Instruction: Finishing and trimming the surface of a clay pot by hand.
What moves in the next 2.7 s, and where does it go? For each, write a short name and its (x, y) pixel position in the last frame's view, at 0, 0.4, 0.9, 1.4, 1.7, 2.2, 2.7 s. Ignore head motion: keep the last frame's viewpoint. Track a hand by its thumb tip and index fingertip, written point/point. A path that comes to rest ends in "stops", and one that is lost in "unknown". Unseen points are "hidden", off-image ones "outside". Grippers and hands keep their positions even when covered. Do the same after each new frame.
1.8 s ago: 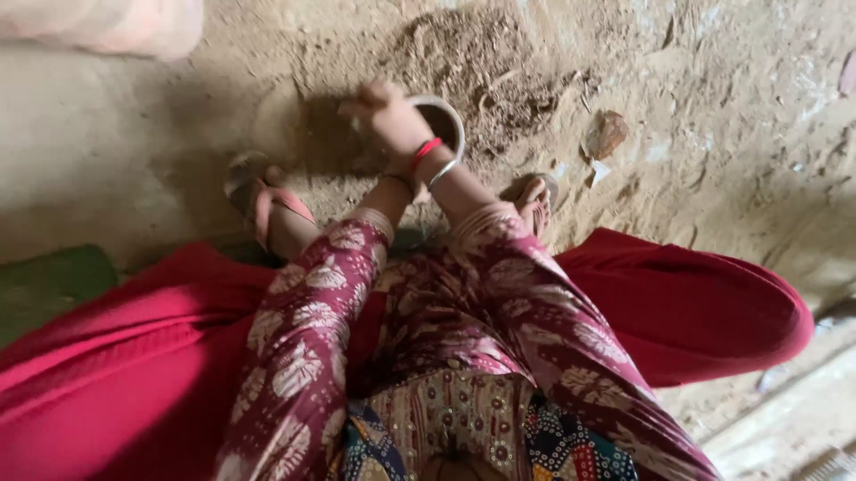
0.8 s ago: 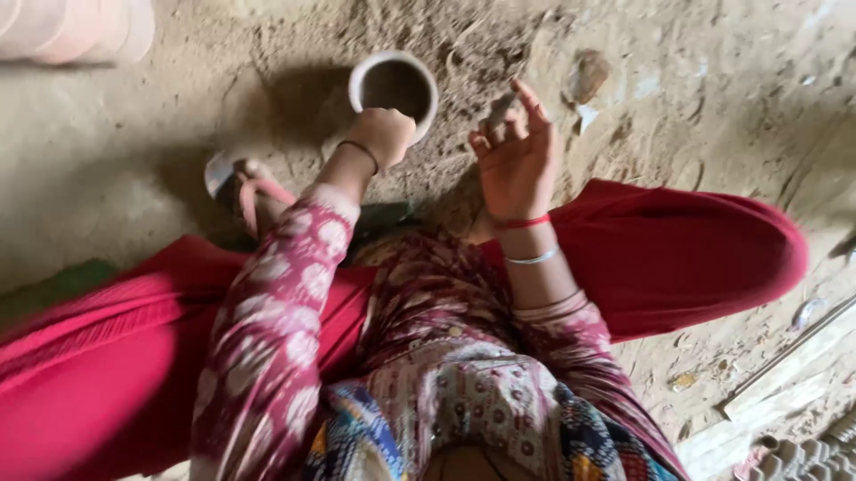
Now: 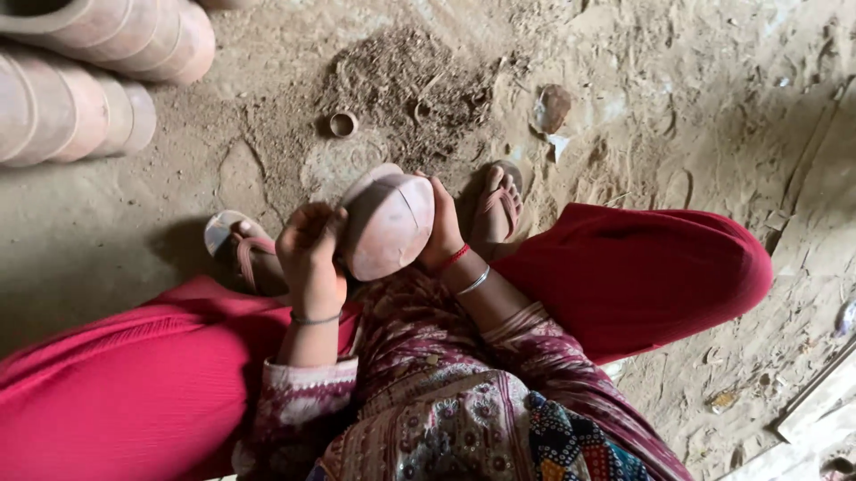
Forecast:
small clay pot: (388, 222) (359, 229) (333, 225) (338, 208) (334, 212) (619, 302) (552, 360)
left hand: (339, 214)/(332, 209) (305, 217)/(312, 218) (331, 218)/(327, 224) (338, 220)/(322, 194) (331, 222)/(333, 212) (598, 321)/(609, 296) (568, 342)/(551, 344)
right hand: (434, 173)/(396, 174) (398, 180)/(364, 187) (349, 157)/(337, 134) (355, 177)/(357, 148) (364, 131)/(366, 134) (643, 316)/(626, 273) (492, 352)/(486, 345)

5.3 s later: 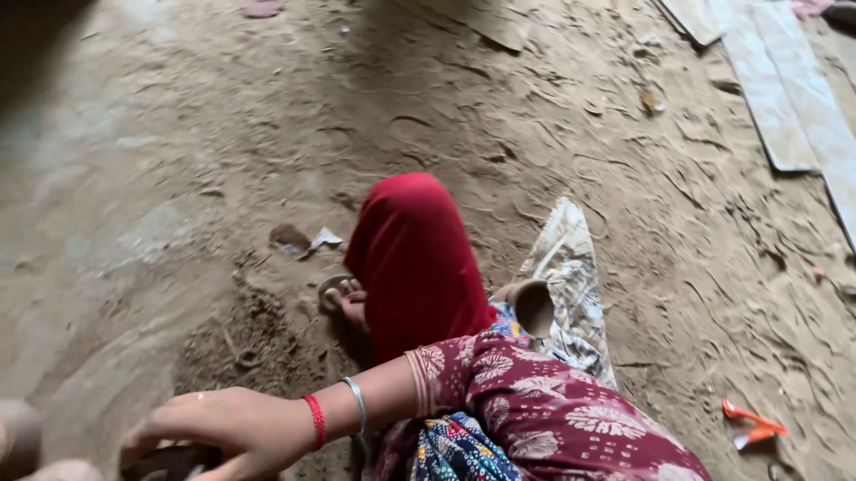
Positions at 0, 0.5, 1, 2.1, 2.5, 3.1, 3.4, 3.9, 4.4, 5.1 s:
small clay pot: hidden (211, 461) outside (215, 464) (237, 459) (281, 423) (246, 437) (280, 410) (245, 430) (258, 437)
metal scraping ring: hidden hidden hidden (241, 465) (279, 404) (273, 438) (258, 356) (244, 410) (257, 440) (278, 432)
right hand: outside/(153, 454) outside outside outside/(198, 462) (294, 416)/(238, 405) (297, 464)/(243, 442) (262, 370)/(235, 327) (269, 424)/(223, 401) (273, 461)/(217, 438) (295, 452)/(245, 436)

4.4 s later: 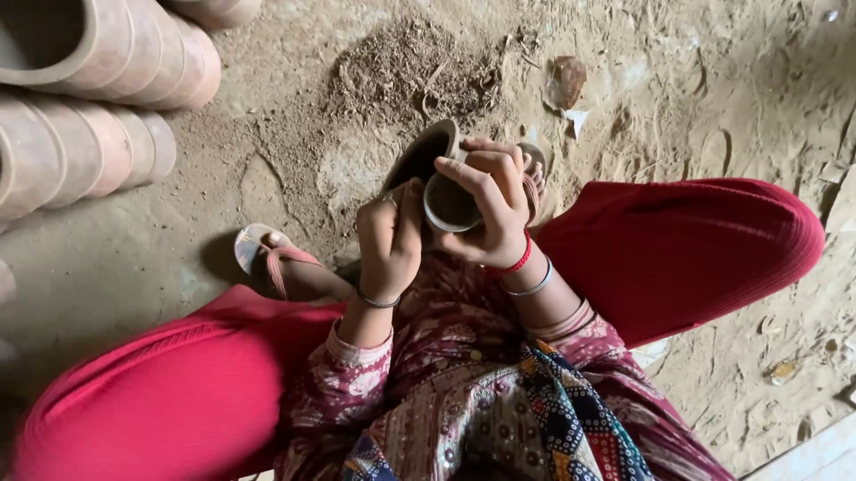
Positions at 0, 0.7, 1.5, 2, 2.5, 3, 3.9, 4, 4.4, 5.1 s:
small clay pot: (431, 174) (410, 184) (418, 194) (407, 198) (386, 195) (399, 202) (363, 186) (375, 190) (397, 220) (424, 212)
metal scraping ring: (453, 200) (465, 217) (501, 176) (472, 170) (464, 169) (443, 192) (434, 208) (451, 186) (443, 174) (445, 168)
left hand: (414, 187)/(424, 209) (358, 184)/(380, 214) (330, 183)/(364, 170) (405, 276)/(379, 189) (410, 235)/(423, 178) (412, 220)/(455, 209) (387, 234)/(393, 174) (359, 222)/(396, 169) (398, 266)/(391, 157) (448, 282)/(465, 259)
right hand: (428, 222)/(446, 160) (440, 239)/(452, 186) (512, 191)/(497, 135) (484, 195)/(449, 134) (471, 196)/(460, 123) (446, 208)/(420, 154) (448, 222)/(431, 162) (460, 205)/(455, 140) (462, 202)/(420, 160) (456, 148)/(422, 126)

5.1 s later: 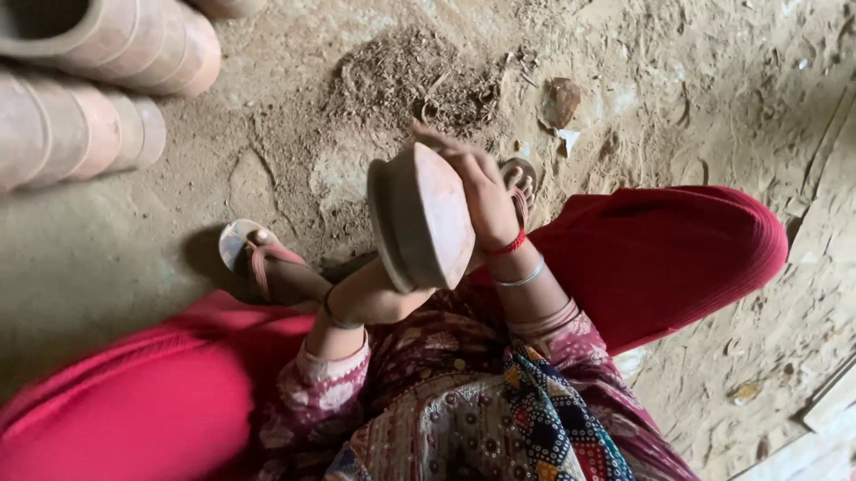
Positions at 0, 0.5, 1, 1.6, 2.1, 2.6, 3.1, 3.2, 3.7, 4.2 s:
small clay pot: (420, 218) (418, 195) (401, 206) (431, 217) (394, 208) (337, 182) outside outside outside outside
metal scraping ring: (447, 173) (448, 169) (471, 166) (497, 163) (489, 162) (426, 211) (448, 159) (451, 151) (440, 150) (436, 150)
left hand: (438, 288)/(456, 266) (392, 211)/(397, 235) (335, 210)/(349, 244) (424, 222)/(410, 243) (324, 186)/(359, 167) (261, 158)/(295, 131) outside outside outside outside
right hand: (455, 158)/(425, 135) (456, 178)/(424, 142) (474, 163)/(437, 143) (528, 163)/(501, 119) (514, 176)/(508, 120) (417, 223)/(422, 169) (465, 164)/(445, 126) (469, 156)/(451, 120) (462, 148)/(443, 116) (457, 148)/(433, 118)

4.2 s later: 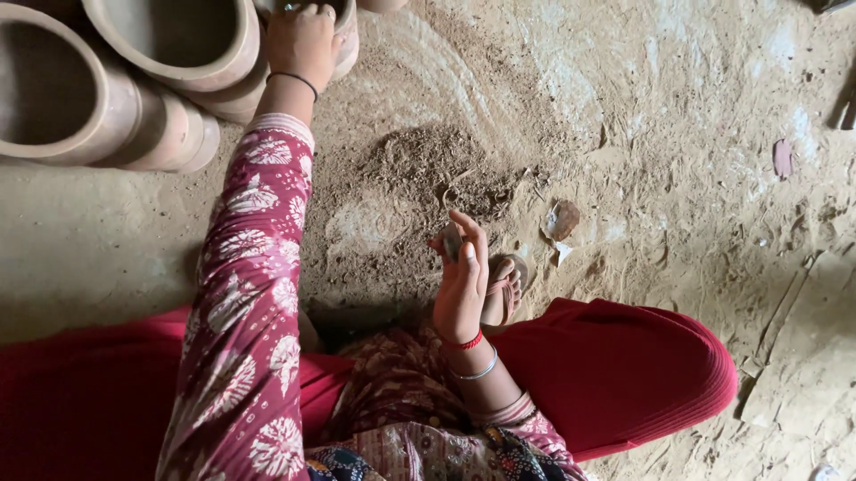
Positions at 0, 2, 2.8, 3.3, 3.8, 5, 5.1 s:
small clay pot: (308, 17) (260, 52) (260, 52) hidden hidden hidden hidden
metal scraping ring: (452, 240) (450, 250) (447, 252) (414, 247) (412, 237) hidden hidden
small clay pot: hidden hidden hidden (199, 278) (376, 221) (395, 225) (397, 220)
left hand: (342, 34)/(325, 21) outside unknown
right hand: (470, 244)/(455, 214) (466, 236)/(443, 227) (465, 236)/(441, 229) (431, 228)/(408, 222) (418, 226)/(418, 214) (344, 247)/(347, 229) (356, 214)/(359, 193)

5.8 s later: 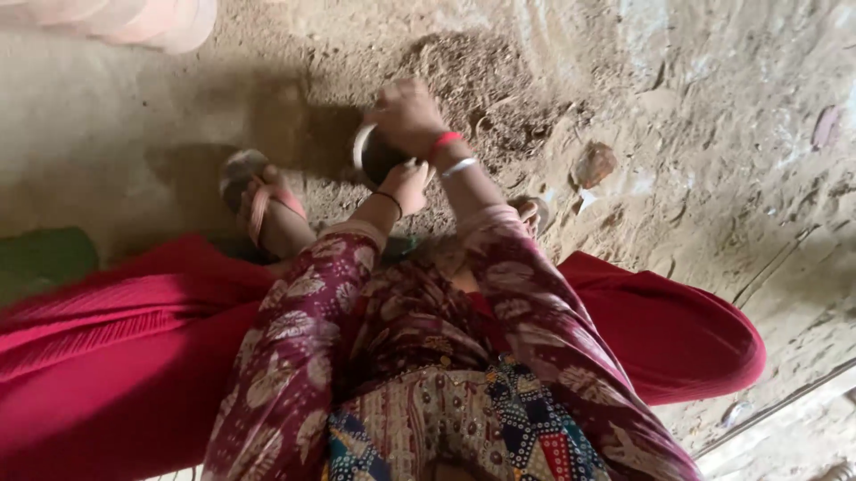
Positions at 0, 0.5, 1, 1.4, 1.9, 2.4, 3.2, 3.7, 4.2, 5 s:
metal scraping ring: hidden hidden hidden hidden hidden hidden (437, 118) (463, 139) (496, 164) (499, 205)
small clay pot: (393, 152) (397, 147) (395, 147) (410, 139) (405, 135) (404, 139) (401, 142) (412, 135) (422, 150) (464, 184)
left hand: (423, 193)/(430, 170) (386, 180)/(390, 161) (423, 199)/(428, 184) (432, 179)/(427, 157) (424, 185)/(432, 175) (413, 185)/(414, 178) (413, 179)/(412, 182) (417, 174)/(416, 174) (436, 130)/(429, 140) (459, 174)/(452, 202)
right hand: (374, 115)/(382, 107) (390, 119)/(391, 99) (389, 130)/(380, 113) (372, 150)/(362, 140) (422, 109)/(422, 89) (385, 109)/(379, 96) (442, 98)/(432, 98) (442, 114)/(440, 96) (510, 157)/(496, 143) (476, 202)/(510, 167)

